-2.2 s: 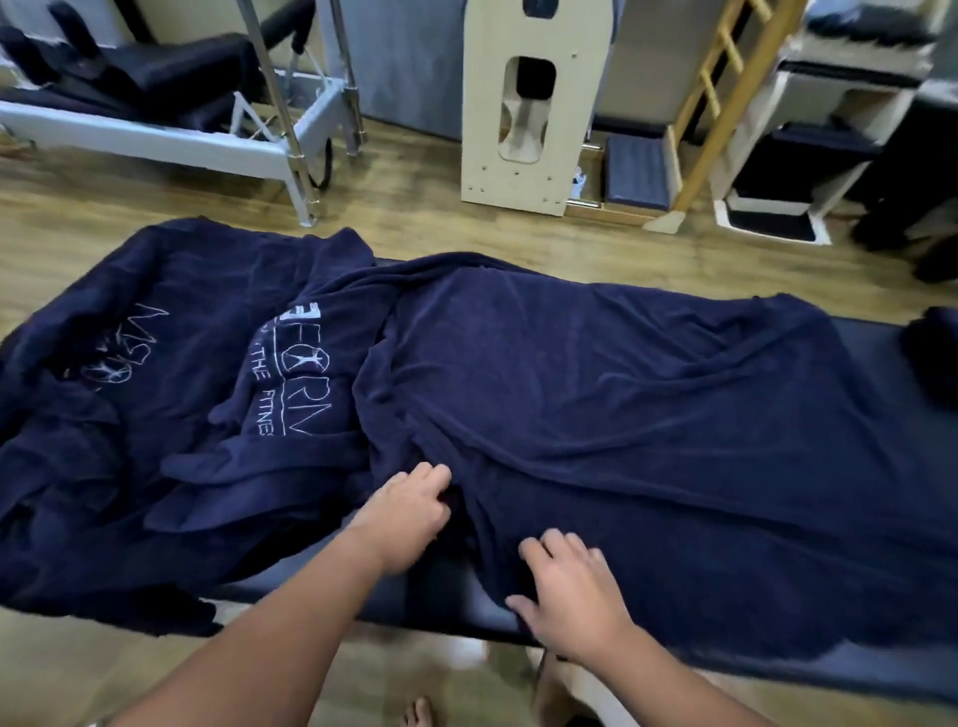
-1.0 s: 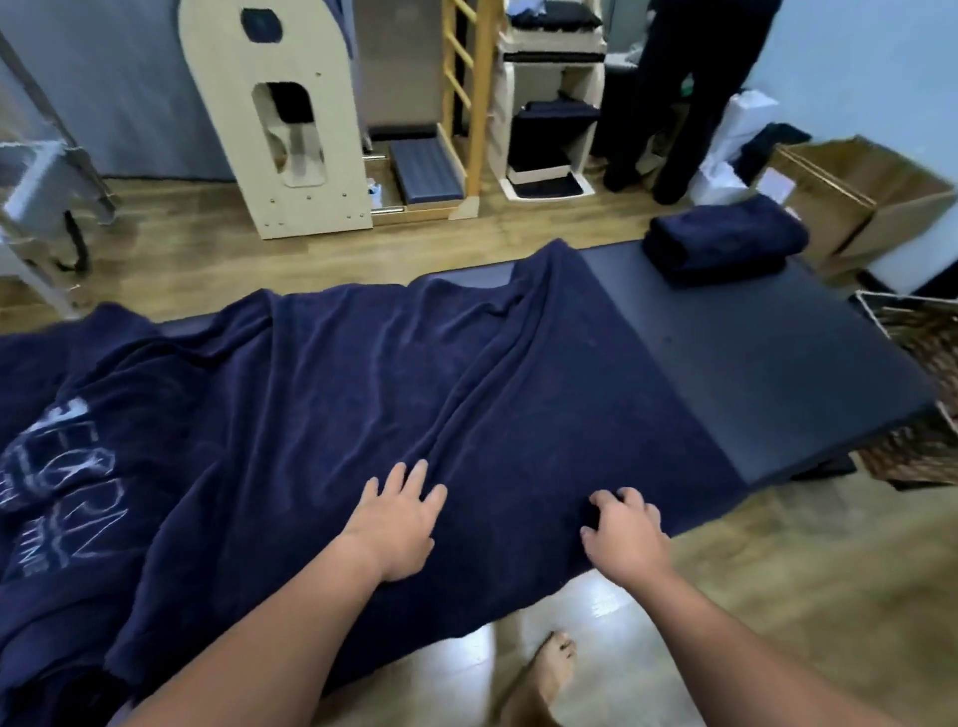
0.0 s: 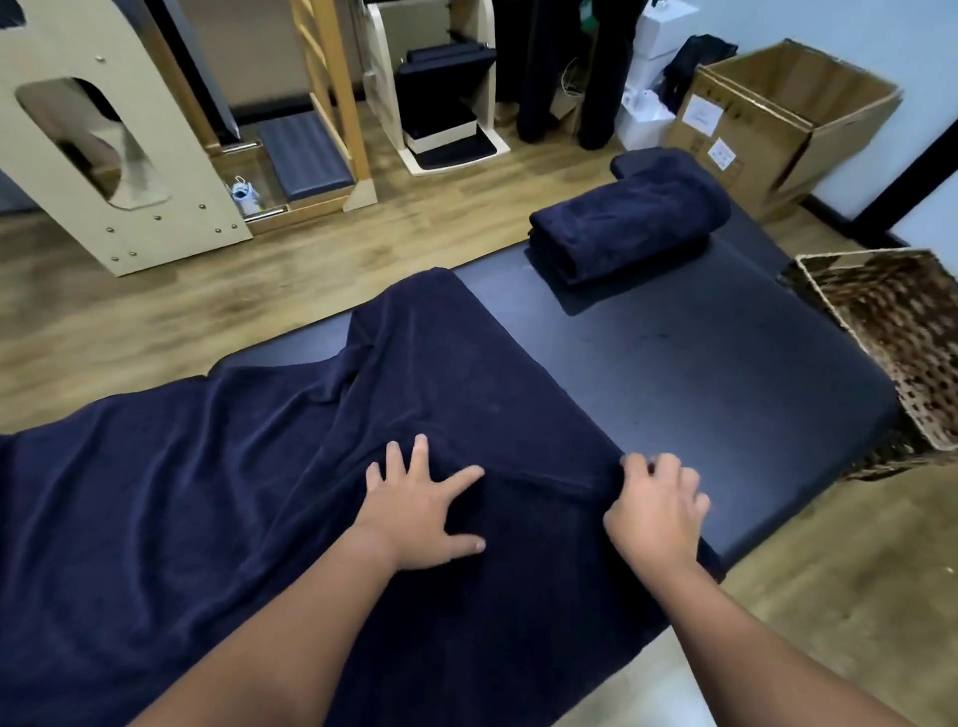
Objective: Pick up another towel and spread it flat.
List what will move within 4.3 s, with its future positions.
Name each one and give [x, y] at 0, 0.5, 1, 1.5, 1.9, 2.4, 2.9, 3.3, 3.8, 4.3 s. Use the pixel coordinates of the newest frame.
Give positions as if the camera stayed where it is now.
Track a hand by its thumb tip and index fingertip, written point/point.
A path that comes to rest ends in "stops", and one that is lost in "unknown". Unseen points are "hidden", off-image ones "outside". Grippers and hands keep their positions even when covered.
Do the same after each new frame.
navy towel with white logo: [284, 525] [298, 500] [352, 434] [234, 459] [209, 522] [193, 605] [75, 705] outside outside outside
left hand: [484, 542]/[479, 461] [304, 394]/[286, 351] [286, 317]/[270, 312] [357, 404]/[326, 366] [314, 566]/[276, 512] outside outside outside outside outside
right hand: [640, 511]/[633, 485] [470, 350]/[472, 339] [502, 272]/[493, 261] [411, 382]/[423, 336] [392, 498]/[394, 431] outside/[253, 661] outside outside outside outside

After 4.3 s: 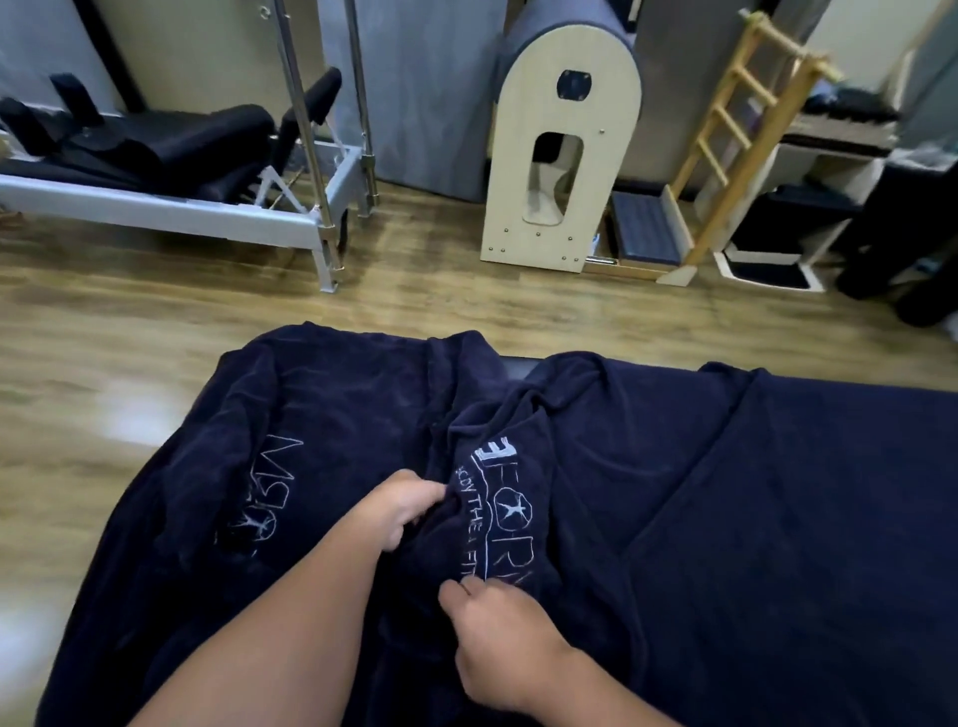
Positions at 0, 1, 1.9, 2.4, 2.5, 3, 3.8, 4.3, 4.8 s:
navy towel with white logo: [704, 532] [531, 504] [601, 520] [677, 532] [687, 532] [759, 562] outside outside outside
left hand: [462, 504]/[451, 512] [224, 447]/[217, 434] [345, 412]/[318, 365] [519, 386]/[515, 317] [553, 392]/[546, 321] [672, 428]/[674, 351] [935, 452]/[921, 367] outside outside
right hand: [474, 637]/[457, 603] [284, 620]/[305, 595] [427, 624]/[414, 603] [712, 686]/[704, 674] [764, 696]/[774, 693] outside/[791, 722] outside outside outside

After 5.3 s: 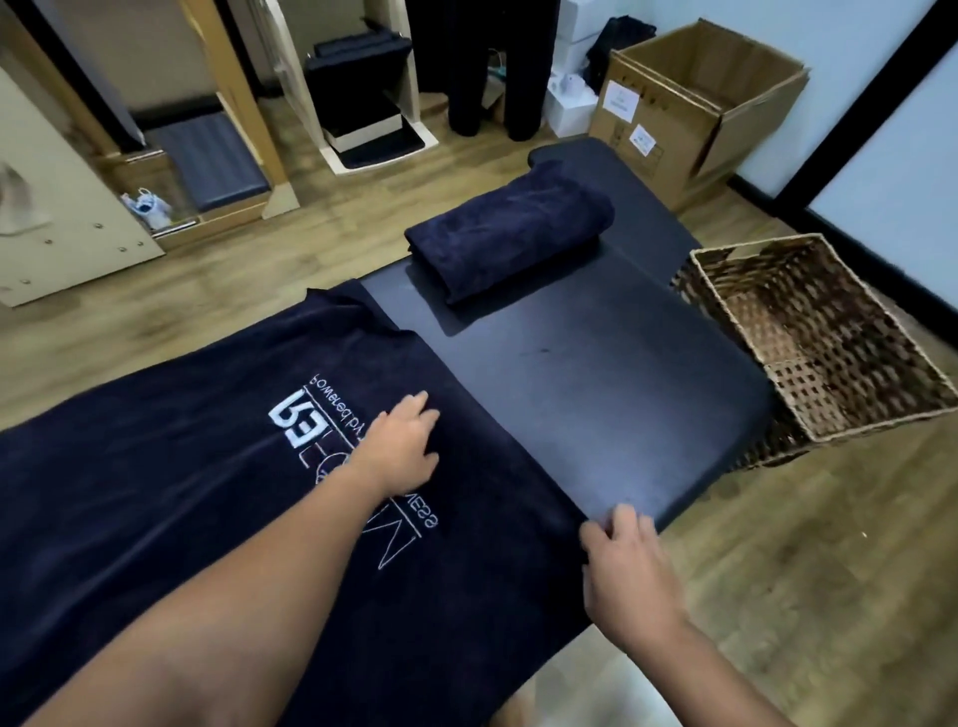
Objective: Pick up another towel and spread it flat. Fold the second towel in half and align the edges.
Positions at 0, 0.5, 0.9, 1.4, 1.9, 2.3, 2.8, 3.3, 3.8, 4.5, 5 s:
navy towel with white logo: [314, 517] [293, 570] [280, 596] [268, 614] [254, 631] [214, 674] [203, 686] [205, 707] [208, 669] [218, 540] [179, 513]
left hand: [436, 453]/[434, 402] [271, 680]/[245, 615] outside outside outside outside outside outside outside outside outside
right hand: [603, 610]/[595, 572] [398, 684]/[383, 588] outside/[282, 686] outside/[250, 718] outside/[248, 719] outside/[246, 726] outside outside outside [183, 544]/[201, 501] [120, 488]/[84, 425]

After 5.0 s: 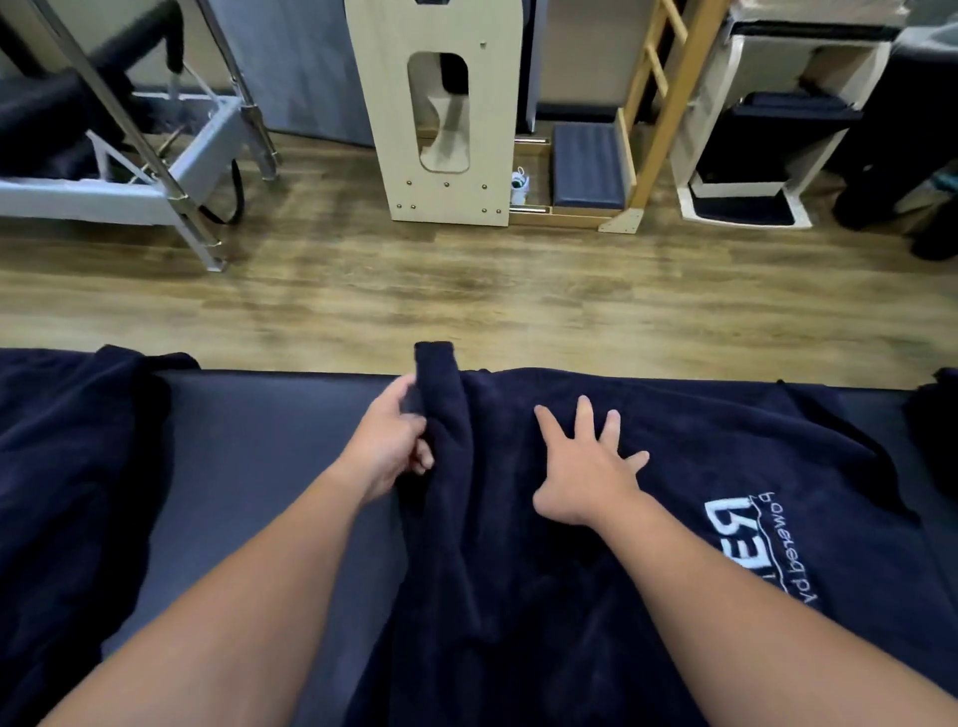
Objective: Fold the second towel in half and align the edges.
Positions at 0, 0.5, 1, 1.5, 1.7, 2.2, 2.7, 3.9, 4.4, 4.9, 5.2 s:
navy towel with white logo: [614, 562] [628, 552] [571, 541] [568, 550] [573, 550] [590, 549] [603, 533] [590, 529] [613, 570] [622, 603] [619, 641]
left hand: [423, 426]/[439, 382] [453, 390]/[439, 378] [334, 340]/[353, 345] [324, 333]/[333, 329] [389, 361]/[392, 342] [537, 536]/[539, 402] [595, 502]/[570, 386] [592, 502]/[568, 383] [548, 478]/[542, 438] [344, 640]/[317, 662] [286, 664]/[281, 673]
right hand: [559, 491]/[544, 406] [556, 495]/[537, 400] [544, 494]/[535, 401] [545, 492]/[535, 398] [544, 491]/[537, 399] [743, 416]/[730, 396] [789, 420]/[776, 405] [752, 386]/[733, 380] [704, 471]/[717, 437] [553, 684]/[543, 603] [546, 636]/[536, 565]

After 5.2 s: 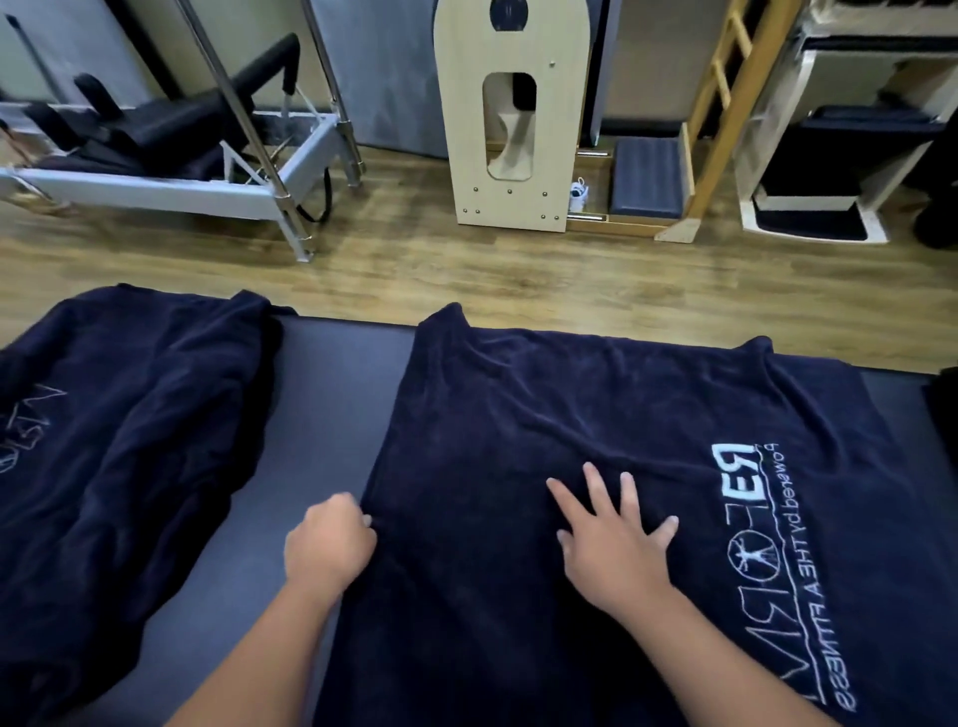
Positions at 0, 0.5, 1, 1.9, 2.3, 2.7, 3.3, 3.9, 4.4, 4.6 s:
navy towel with white logo: [621, 532] [605, 574] [597, 608] [649, 651] [639, 623] [667, 622] [643, 507] [628, 446] [641, 495] [655, 545]
left hand: [362, 515]/[358, 523] [369, 637]/[334, 628] [350, 694]/[304, 721] outside outside outside [411, 480]/[441, 460] [518, 551]/[522, 507] [492, 602]/[517, 570] [493, 664]/[516, 630]
right hand: [562, 525]/[558, 471] [495, 620]/[511, 550] outside/[464, 657] outside outside outside [955, 638]/[907, 607] [790, 588]/[770, 533] [857, 669]/[810, 628] outside/[834, 699]

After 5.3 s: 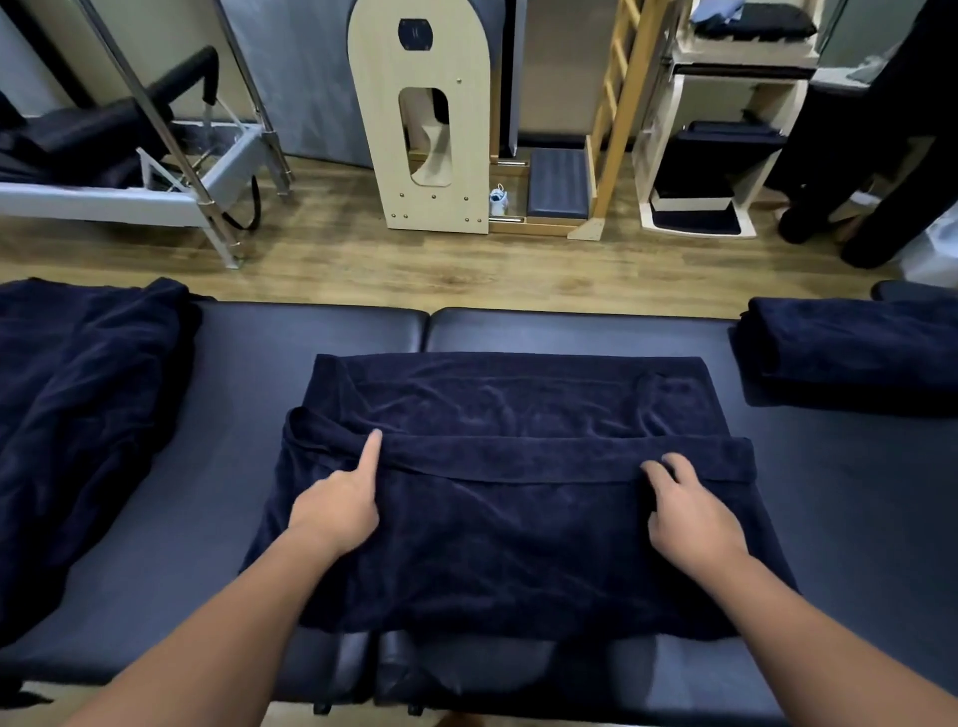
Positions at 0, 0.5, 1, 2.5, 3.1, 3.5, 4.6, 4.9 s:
navy towel with white logo: [516, 487] [501, 476] [514, 456] [528, 454] [527, 450] [515, 445] [375, 501] [386, 491]
left hand: [356, 499]/[373, 427] [346, 420]/[343, 415] [353, 353]/[347, 349] [502, 376]/[505, 352] [440, 428]/[435, 402] [328, 489]/[289, 486] [234, 574]/[223, 587] [263, 556]/[244, 572]
right hand: [665, 515]/[650, 470] [674, 449]/[664, 438] [680, 362]/[684, 359] [699, 361]/[688, 352] [566, 389]/[578, 360] [403, 401]/[409, 391] [296, 381]/[292, 368] [310, 384]/[287, 396]

